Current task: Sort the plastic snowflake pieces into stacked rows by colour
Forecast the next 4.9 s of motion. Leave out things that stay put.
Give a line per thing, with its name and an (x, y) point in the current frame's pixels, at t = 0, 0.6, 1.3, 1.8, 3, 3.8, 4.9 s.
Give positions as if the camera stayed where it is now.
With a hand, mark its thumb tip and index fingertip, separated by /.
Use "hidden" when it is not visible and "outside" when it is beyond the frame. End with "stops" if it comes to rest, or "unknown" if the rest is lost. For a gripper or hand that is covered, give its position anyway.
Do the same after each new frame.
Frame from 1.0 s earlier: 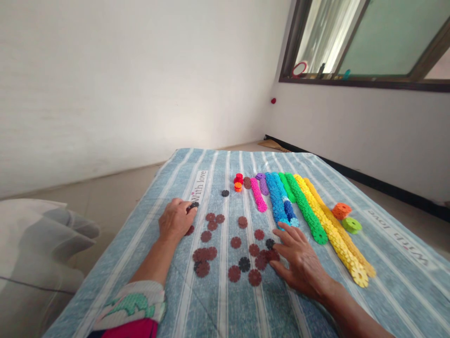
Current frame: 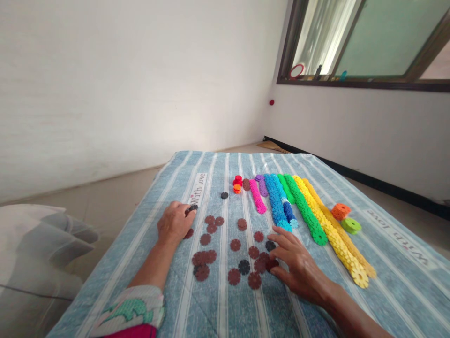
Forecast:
brown snowflake piece: (272, 265) (268, 270) (251, 188) (242, 186) hidden hidden hidden
pair of brown snowflake pieces: (262, 263) (262, 263) (262, 263) (262, 263) (262, 263) (263, 264) (252, 191)
right hand: (277, 266)/(272, 266) (272, 270)/(272, 281) (252, 191)/(250, 191) (248, 188)/(246, 190) (268, 260)/(268, 259) (266, 268)/(268, 266) (253, 194)/(252, 194)

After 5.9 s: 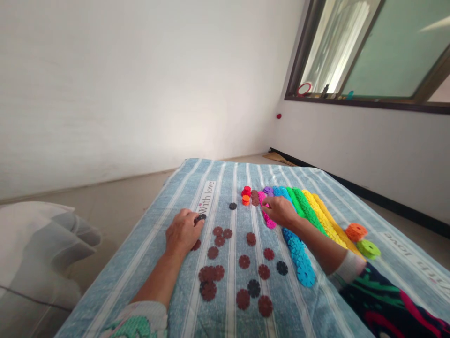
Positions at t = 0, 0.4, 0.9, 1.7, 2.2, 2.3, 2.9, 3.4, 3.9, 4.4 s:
brown snowflake piece: (265, 306) (265, 306) (265, 304) (265, 271) (266, 280) (266, 280) (264, 210) (256, 200) hidden hidden
brown snowflake piece: (264, 271) (264, 271) (264, 271) (264, 271) (266, 281) (266, 280) (264, 210) (256, 200) hidden hidden
right hand: (265, 207)/(264, 208) (278, 278)/(278, 283) (270, 302)/(274, 305) (267, 280)/(268, 275) (270, 283)/(268, 285) (270, 284)/(267, 286) (264, 214)/(262, 214) (260, 203)/(256, 203) (261, 227)/(259, 224) (269, 278)/(271, 283)

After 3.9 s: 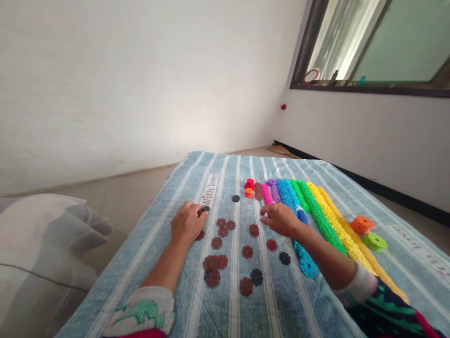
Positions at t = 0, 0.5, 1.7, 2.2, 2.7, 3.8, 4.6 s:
brown snowflake piece: (246, 286) (246, 286) (250, 251) (249, 259) (250, 248) (258, 194) hidden
brown snowflake piece: (247, 252) (247, 252) (247, 252) (249, 258) (250, 248) (258, 194) hidden
right hand: (263, 218)/(261, 216) (270, 267)/(272, 272) (247, 262)/(250, 252) (252, 262)/(253, 261) (259, 246)/(253, 248) (263, 200)/(258, 199) (271, 245)/(271, 247)

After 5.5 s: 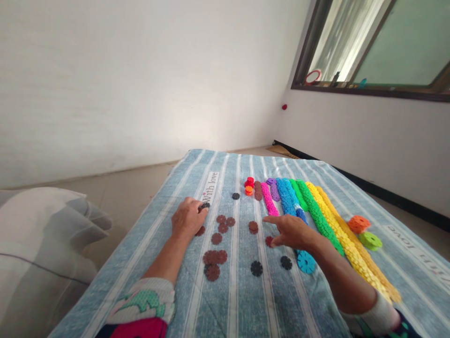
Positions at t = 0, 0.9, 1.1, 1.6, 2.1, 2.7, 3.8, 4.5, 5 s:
reddish-brown snowflake piece: (270, 241) (255, 225) (254, 226) (255, 229) (257, 227) (259, 196) hidden hidden hidden
brown snowflake piece: (253, 227) (253, 227) (253, 227) (255, 230) (257, 227) (259, 196) hidden hidden hidden
right hand: (273, 245)/(263, 221) (258, 237)/(252, 227) (258, 237)/(253, 228) (258, 234)/(259, 228) (263, 228)/(262, 230) (265, 199)/(260, 201) (257, 204)/(253, 201) (267, 258)/(266, 266) (267, 258)/(269, 272)

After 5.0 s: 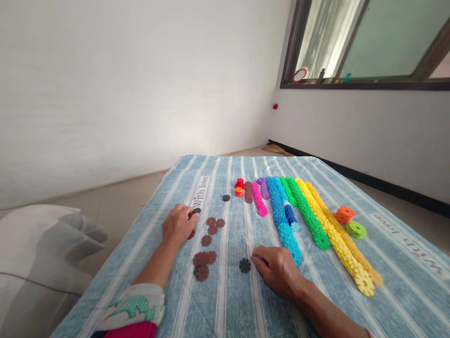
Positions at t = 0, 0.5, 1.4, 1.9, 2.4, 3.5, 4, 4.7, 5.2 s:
brown snowflake piece: (191, 234) (191, 234) (191, 234) (191, 234) (191, 234) (188, 237) (194, 230) (247, 197) (247, 199)
left hand: (196, 213)/(195, 214) (195, 213)/(194, 213) (195, 213)/(194, 213) (196, 217)/(195, 215) (192, 218)/(191, 216) (188, 239)/(189, 234) (195, 231)/(188, 231) (244, 200)/(248, 200) (244, 200)/(248, 202)
right hand: (255, 256)/(258, 269) (258, 247)/(257, 256) (240, 295)/(252, 306) (241, 293)/(246, 307) (240, 292)/(242, 304) (239, 292)/(240, 301) (238, 289)/(236, 298) (231, 290)/(227, 290) (231, 289)/(227, 289)

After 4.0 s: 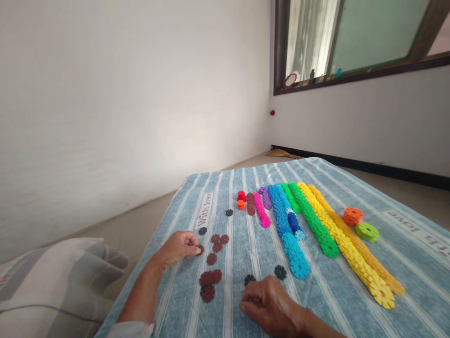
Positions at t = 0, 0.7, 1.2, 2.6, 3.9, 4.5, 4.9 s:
brown snowflake piece: (200, 250) (250, 209) (250, 211) hidden hidden hidden hidden
brown snowflake piece: (212, 259) (212, 259) (212, 259) (212, 259) (216, 240) (248, 215) (253, 213)
brown snowflake piece: (216, 238) (216, 238) (216, 238) (216, 238) (216, 240) (248, 215) (253, 213)
left hand: (201, 251)/(195, 251) (248, 213)/(252, 213) (248, 213)/(253, 214) (204, 256)/(206, 259) (217, 241)/(214, 243) (245, 219)/(247, 218) (250, 215)/(254, 213)
right hand: (246, 309)/(245, 318) (240, 309)/(237, 310) (239, 309)/(237, 309) (244, 307)/(245, 317) (244, 306)/(243, 314) (243, 306)/(240, 312) (242, 304)/(239, 311)

